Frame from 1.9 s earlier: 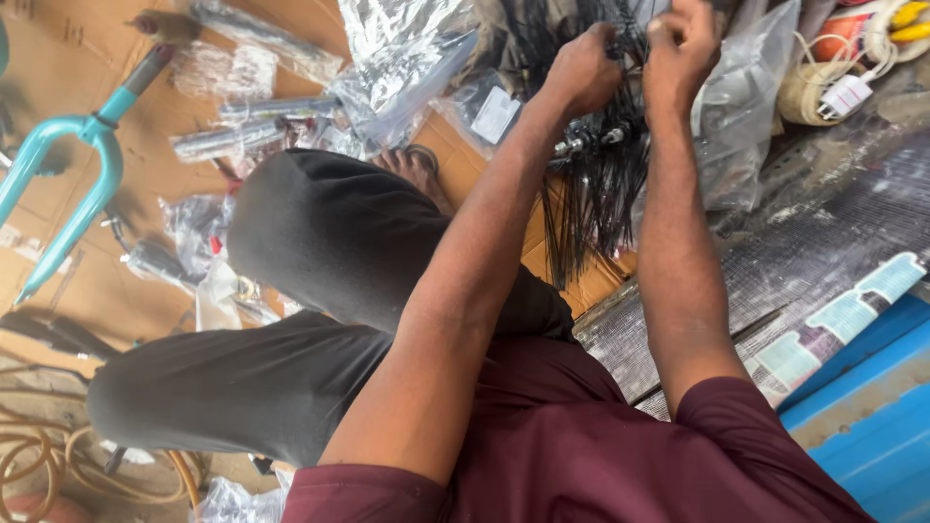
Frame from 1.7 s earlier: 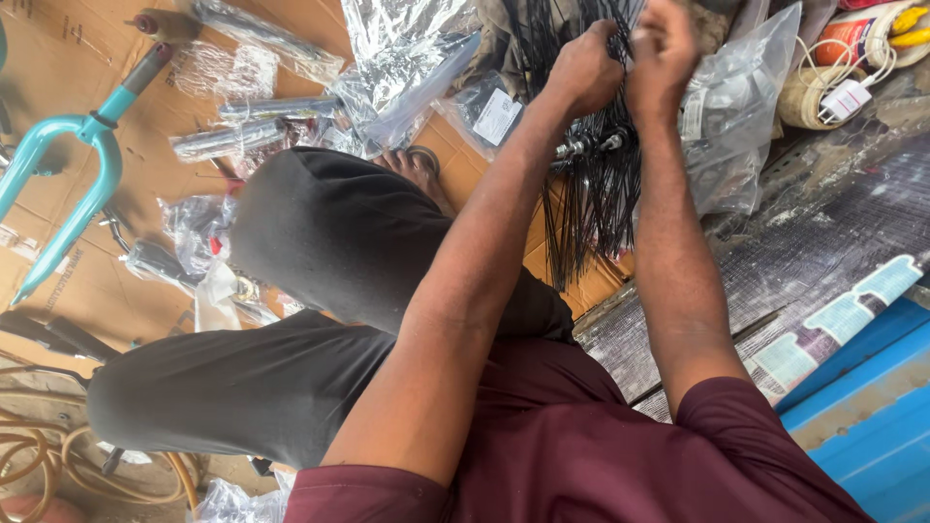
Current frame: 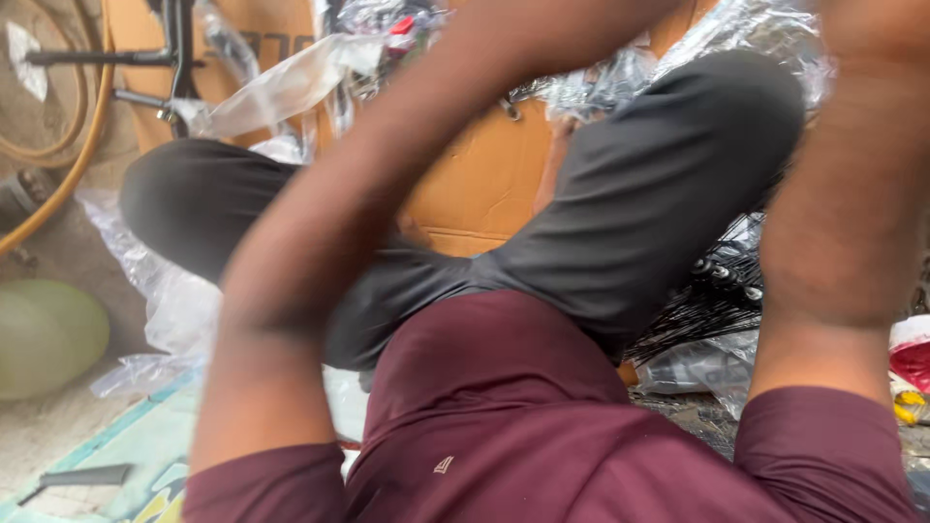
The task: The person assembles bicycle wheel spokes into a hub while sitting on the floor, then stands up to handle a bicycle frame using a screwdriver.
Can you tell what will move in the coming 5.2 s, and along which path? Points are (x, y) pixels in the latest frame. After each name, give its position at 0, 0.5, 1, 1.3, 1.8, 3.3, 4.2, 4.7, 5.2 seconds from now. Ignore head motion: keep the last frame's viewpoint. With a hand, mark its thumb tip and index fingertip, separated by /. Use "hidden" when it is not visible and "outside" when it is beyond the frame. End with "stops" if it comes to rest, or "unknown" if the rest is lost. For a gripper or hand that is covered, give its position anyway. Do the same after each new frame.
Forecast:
red-handled screwdriver: hidden (440, 31) (401, 73) (383, 48) (382, 27) (395, 57) hidden hidden hidden
left hand: outside/(560, 11) (409, 36)/(424, 15) outside outside outside (390, 51)/(419, 62) unknown

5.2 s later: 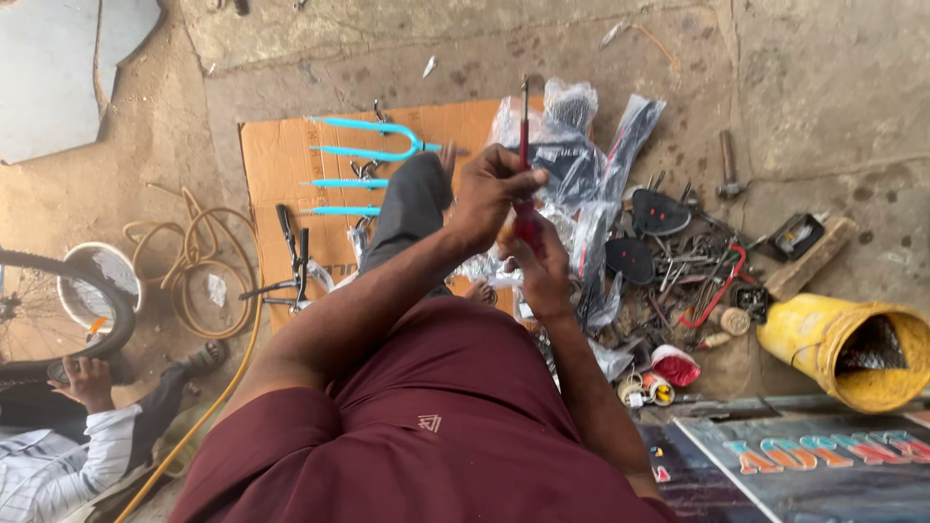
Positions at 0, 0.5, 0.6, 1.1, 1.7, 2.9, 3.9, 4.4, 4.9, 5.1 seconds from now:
red-handled screwdriver: (525, 171) outside outside outside outside outside outside outside outside outside
left hand: (539, 170)/(524, 168) outside outside outside outside outside outside outside outside outside
right hand: (516, 234)/(515, 214) outside outside outside outside outside outside outside outside outside

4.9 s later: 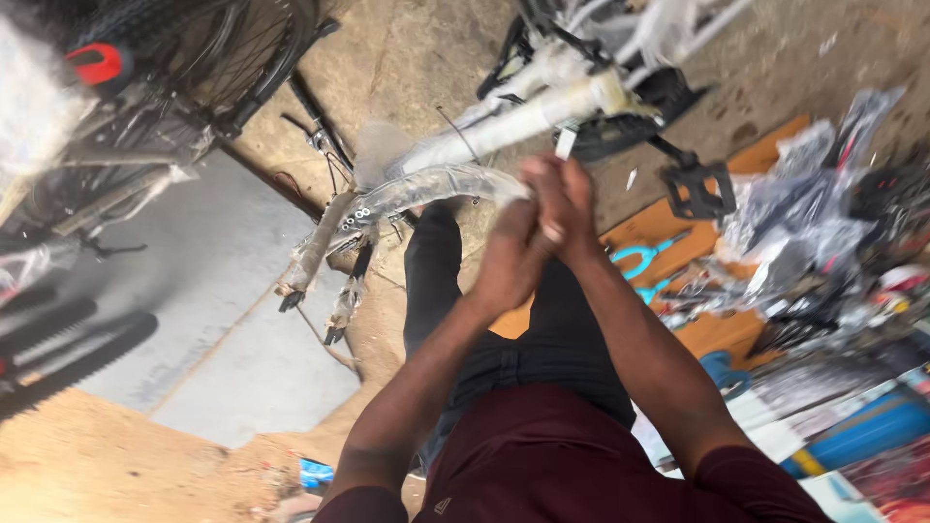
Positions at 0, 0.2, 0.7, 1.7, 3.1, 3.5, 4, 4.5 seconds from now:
red-handled screwdriver: (552, 196) (633, 281) (624, 280) (604, 272) outside outside outside outside
silver ring spanner: (498, 169) (498, 169) (498, 169) (552, 282) outside outside outside outside
left hand: (558, 229)/(546, 211) (611, 318)/(603, 286) (537, 221)/(534, 220) (591, 261)/(586, 269) outside outside outside outside
right hand: (537, 164)/(531, 168) (649, 241)/(637, 247) (657, 263)/(644, 257) (645, 258)/(635, 256) outside outside outside outside

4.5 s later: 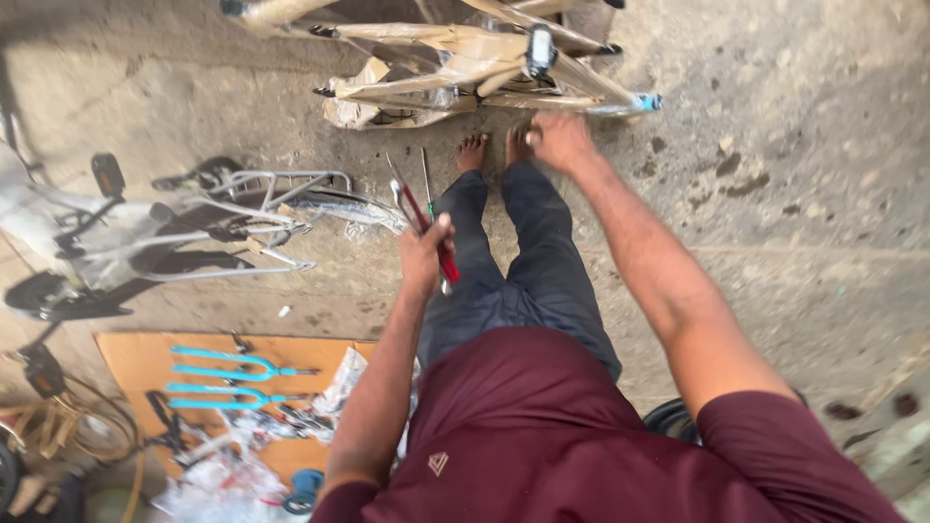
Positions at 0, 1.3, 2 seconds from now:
silver ring spanner: (418, 240) (453, 43) (512, 79)
paper-wrapped bicycle frame with blue tip: (487, 84) (547, 200) (570, 291)
paper-wrapped bicycle frame: (400, 23) (487, 23) (521, 53)
left hand: (445, 219)/(444, 229) (507, 38)/(504, 31) (492, 93)/(477, 78)
right hand: (530, 139)/(537, 127) (554, 232)/(574, 225) (605, 343)/(609, 357)

